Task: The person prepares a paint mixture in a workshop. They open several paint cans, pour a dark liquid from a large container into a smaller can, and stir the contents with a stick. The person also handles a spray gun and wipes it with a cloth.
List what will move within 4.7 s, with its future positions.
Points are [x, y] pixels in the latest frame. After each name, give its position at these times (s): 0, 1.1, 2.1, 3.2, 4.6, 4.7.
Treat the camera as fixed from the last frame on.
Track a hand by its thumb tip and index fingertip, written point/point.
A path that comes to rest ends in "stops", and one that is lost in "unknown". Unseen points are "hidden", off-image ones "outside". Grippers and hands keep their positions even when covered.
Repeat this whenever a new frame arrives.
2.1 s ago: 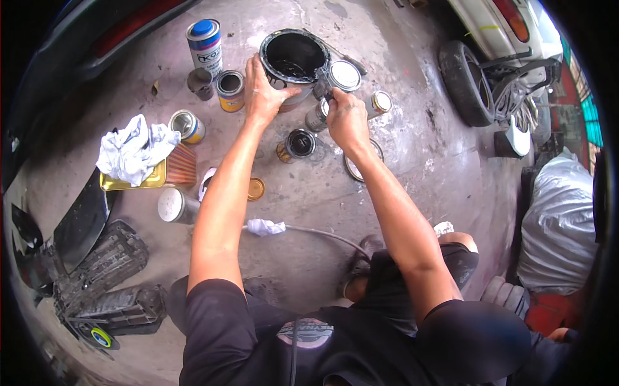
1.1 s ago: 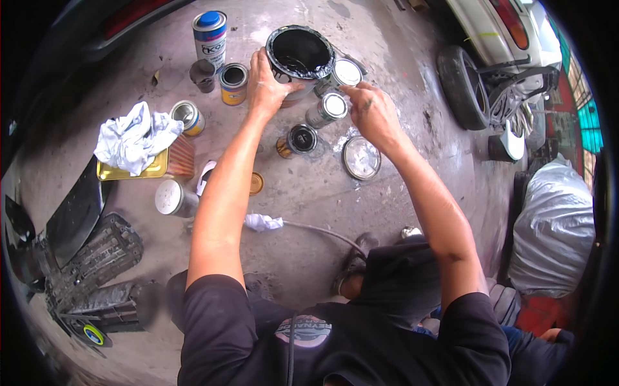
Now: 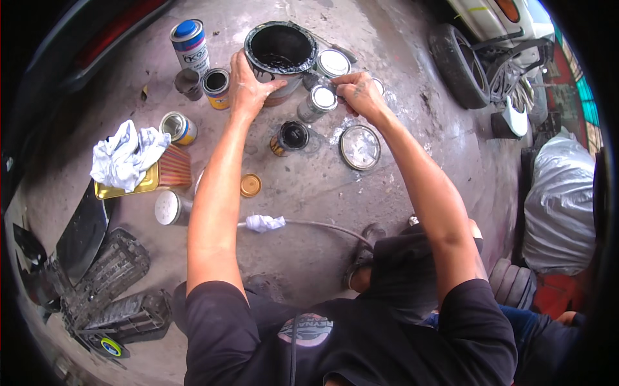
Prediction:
flat paint stirring stick: [324, 81] [330, 81] [322, 86] [329, 49] [309, 72] [307, 55]
right hand: [342, 91]/[332, 85] [352, 91]/[340, 80] [335, 100]/[331, 86] [347, 63]/[343, 64] [324, 77]/[324, 75] [321, 69]/[322, 66]

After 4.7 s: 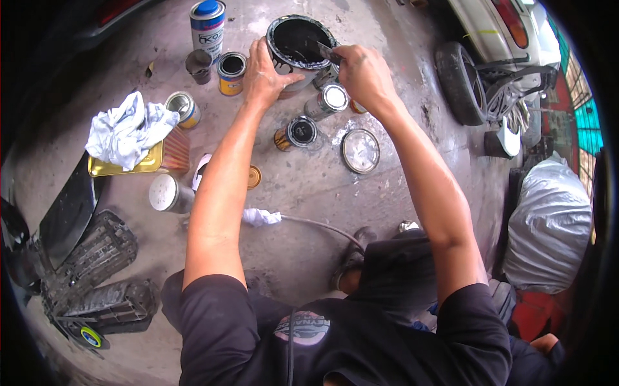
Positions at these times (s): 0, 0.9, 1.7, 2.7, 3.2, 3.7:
flat paint stirring stick: [328, 53] [337, 87] [313, 64] [371, 110] [395, 98] [417, 94]
large round metal paint can lid: [360, 151] [360, 151] [360, 151] [360, 151] [360, 152] [380, 140]
left hand: [301, 76]/[267, 37] [299, 76]/[268, 38] [299, 76]/[269, 37] [265, 121]/[260, 122] [341, 139]/[336, 138] [367, 129]/[361, 129]
right hand: [340, 69]/[341, 66] [355, 97]/[346, 93] [334, 82]/[319, 71] [390, 123]/[378, 111] [403, 118]/[400, 111] [421, 111]/[418, 105]

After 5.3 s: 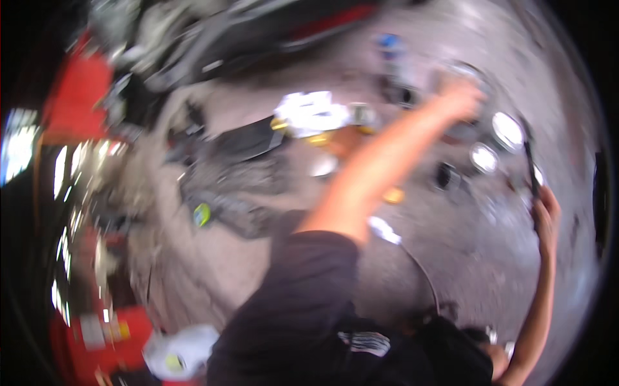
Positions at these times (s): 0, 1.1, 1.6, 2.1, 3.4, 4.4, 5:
flat paint stirring stick: [531, 164] hidden [465, 168] [447, 173] [445, 179] stops
large round metal paint can lid: [468, 87] [468, 106] stops
metal spray gun with cup and hose: [334, 169] [334, 169] [334, 169] [334, 169] [339, 199] [456, 234] [469, 228]
round silver spray gun cup lid: [323, 166] [323, 166] [323, 166] [323, 166] [314, 174] [399, 187] [395, 215]
left hand: [470, 111]/[482, 99] [403, 194]/[404, 186] [405, 203]/[406, 181] [438, 199]/[435, 162] [323, 188]/[315, 158] [403, 204]/[411, 169] [397, 230]/[405, 203]

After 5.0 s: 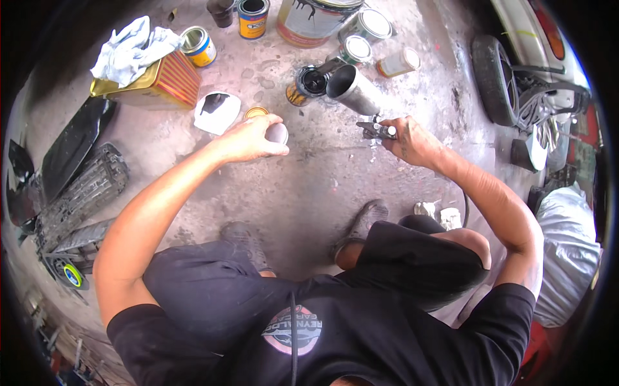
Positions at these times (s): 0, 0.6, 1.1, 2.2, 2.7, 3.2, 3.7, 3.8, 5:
flat paint stirring stick: [327, 68] [327, 68] [327, 68] [327, 68] [327, 68] [325, 81] [318, 77] [314, 76] [310, 83]
metal spray gun with cup and hose: [372, 114] [374, 100] [372, 87] [308, 158] [252, 184] [244, 182] stops
round silver spray gun cup lid: [277, 134] [284, 146] [292, 160] [285, 135] [225, 168] [219, 168] stops
left hand: [284, 152]/[276, 122] [291, 165]/[285, 133] [298, 177]/[292, 150] [291, 160]/[294, 111] [230, 191]/[226, 148] [229, 190]/[222, 138] [288, 202]/[290, 162] [302, 222]/[304, 183] [124, 71]/[118, 59]
right hand: [388, 141]/[382, 126] [397, 128]/[398, 119] [402, 117]/[399, 114] [332, 178]/[321, 163] [273, 201]/[264, 186] [333, 87]/[335, 80] [322, 78]/[319, 75] [320, 78]/[317, 74] [315, 87]/[312, 80]

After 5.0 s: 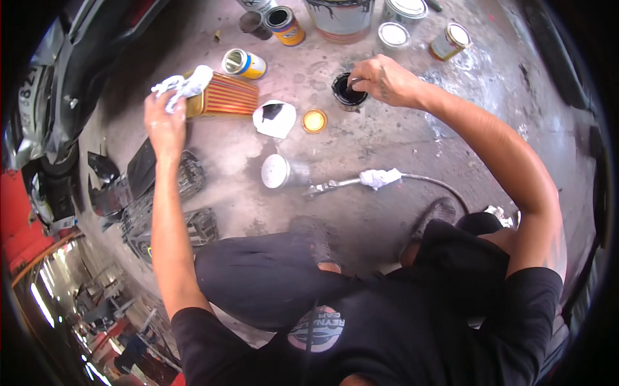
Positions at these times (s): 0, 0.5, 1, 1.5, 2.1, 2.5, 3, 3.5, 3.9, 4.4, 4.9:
flat paint stirring stick: [352, 84] [354, 85] [352, 86] [357, 86] [348, 75] [352, 68] [348, 63] [345, 65] stops
rectangular gold paint thinner tin: [219, 97] [219, 97] [220, 93] [218, 97] [198, 86] [262, 112] [273, 113] stops
crumpled white rag: [182, 88] [179, 97] [186, 97] [190, 101] [185, 84] [279, 100] [298, 93] [301, 84] [293, 65] [284, 41] [279, 37]
left hand: [182, 100]/[174, 91] [181, 128]/[178, 77] [184, 122]/[186, 66] [189, 127]/[182, 75] [151, 115]/[199, 52] [241, 103]/[292, 85] [273, 99]/[307, 87] [285, 95]/[303, 78] unknown
right hand: [358, 86]/[356, 80] [359, 89]/[362, 86] [359, 88]/[361, 83] [359, 87]/[363, 82] [353, 75]/[357, 72] [354, 72]/[355, 68] [349, 68]/[352, 67] stops

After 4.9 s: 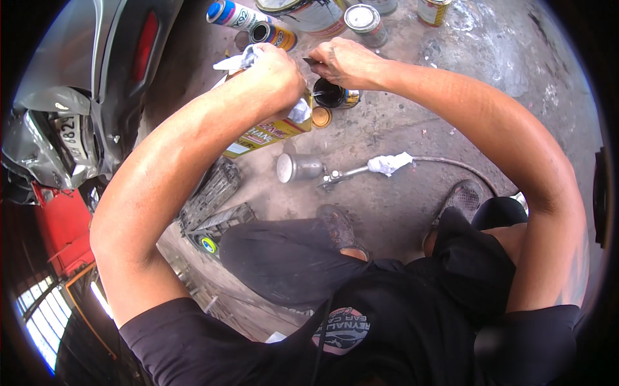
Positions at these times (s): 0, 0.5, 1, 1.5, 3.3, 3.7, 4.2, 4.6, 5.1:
flat paint stirring stick: [313, 64] [314, 65] [314, 71] [331, 84] [328, 90] [329, 90] [333, 89] [333, 93] [328, 98]
rectangular gold paint thinner tin: [273, 122] [273, 122] [271, 124] [247, 127] [207, 139] [193, 150] stops
crumpled white rag: [246, 61] [245, 62] [244, 62] [259, 116] [200, 132] [193, 141] stops
left hand: [250, 118]/[281, 88] [251, 119]/[279, 87] [251, 120]/[285, 89] [222, 127]/[263, 96] [188, 115]/[163, 109] [258, 110]/[244, 87] [329, 123]/[307, 75] [344, 114]/[315, 70] [348, 117]/[316, 70]
right hand: [316, 69]/[320, 64] [317, 70]/[320, 66] [320, 75]/[321, 72] [336, 85]/[332, 80] [335, 89]/[329, 85] [333, 90]/[331, 86] [336, 91]/[337, 86] [341, 94]/[334, 92] [332, 98]/[327, 94]

